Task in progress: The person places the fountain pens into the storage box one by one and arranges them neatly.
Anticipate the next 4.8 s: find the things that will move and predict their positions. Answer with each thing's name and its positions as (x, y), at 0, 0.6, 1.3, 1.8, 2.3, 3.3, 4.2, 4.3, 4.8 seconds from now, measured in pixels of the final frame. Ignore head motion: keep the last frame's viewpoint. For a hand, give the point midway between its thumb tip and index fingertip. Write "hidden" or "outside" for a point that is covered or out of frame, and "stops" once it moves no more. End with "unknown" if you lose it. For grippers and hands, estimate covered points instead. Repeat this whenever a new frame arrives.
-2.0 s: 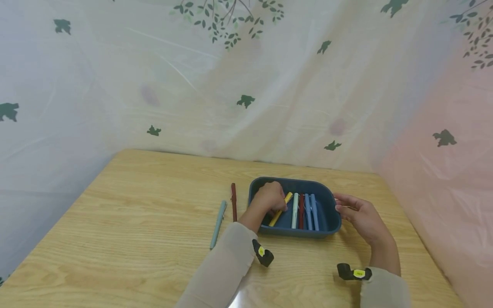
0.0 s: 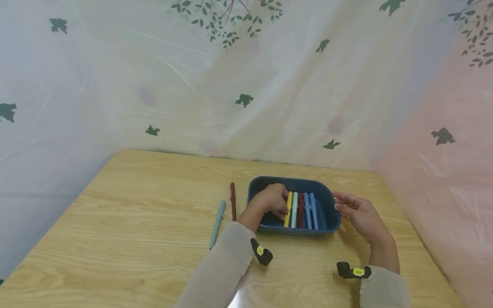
left hand: (287, 205) (288, 203) (288, 193) (285, 186) (270, 178) (227, 187) (223, 206) (222, 207) (222, 214)

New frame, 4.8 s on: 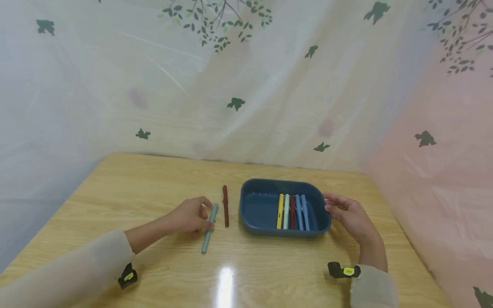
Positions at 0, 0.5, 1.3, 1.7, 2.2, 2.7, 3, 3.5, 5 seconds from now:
gray-blue fountain pen: (210, 228) (210, 227) (209, 225) (208, 224) (205, 217) (204, 207) (204, 199) (207, 189) (238, 182)
left hand: (214, 216) (214, 218) (216, 216) (216, 216) (212, 206) (210, 195) (211, 187) (213, 177) (244, 173)

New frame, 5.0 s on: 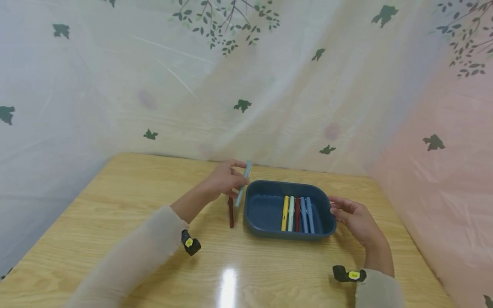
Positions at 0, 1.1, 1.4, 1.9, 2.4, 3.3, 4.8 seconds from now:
gray-blue fountain pen: (243, 183) (269, 193) (273, 198) (277, 203) (279, 209) (280, 212) (279, 213)
left hand: (250, 174) (275, 184) (280, 188) (282, 195) (284, 202) (282, 207) (280, 208)

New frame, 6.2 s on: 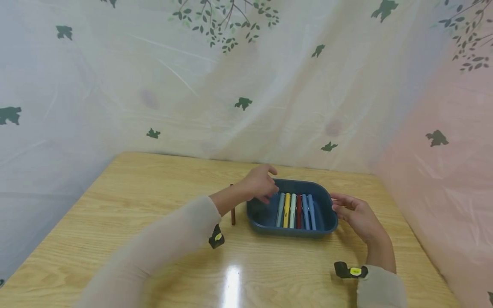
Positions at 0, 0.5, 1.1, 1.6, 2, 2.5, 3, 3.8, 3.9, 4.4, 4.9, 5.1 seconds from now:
dark red fountain pen: (233, 207) (233, 207) (233, 207) (233, 207) (231, 205) (228, 205) (225, 203) (223, 197) (223, 196) (221, 190) (224, 183) (227, 181)
left hand: (278, 182) (259, 177) (237, 181) (232, 190) (235, 194) (234, 196) (229, 192) (228, 188) (227, 186) (226, 179) (229, 173) (231, 171)

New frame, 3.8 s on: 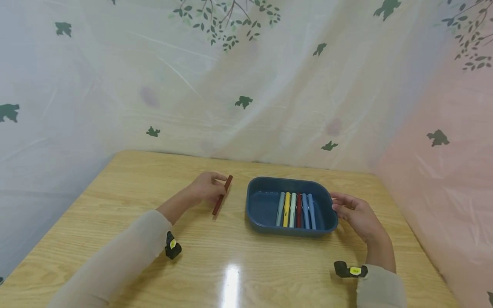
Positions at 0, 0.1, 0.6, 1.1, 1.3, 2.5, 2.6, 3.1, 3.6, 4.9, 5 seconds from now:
dark red fountain pen: (223, 195) (222, 194) (222, 188) (224, 181) (227, 179) (254, 184) (256, 185) (267, 191) (275, 200) (277, 206) (276, 207)
left hand: (228, 186) (227, 185) (226, 178) (229, 171) (231, 169) (259, 174) (261, 175) (272, 180) (280, 190) (277, 197) (277, 198)

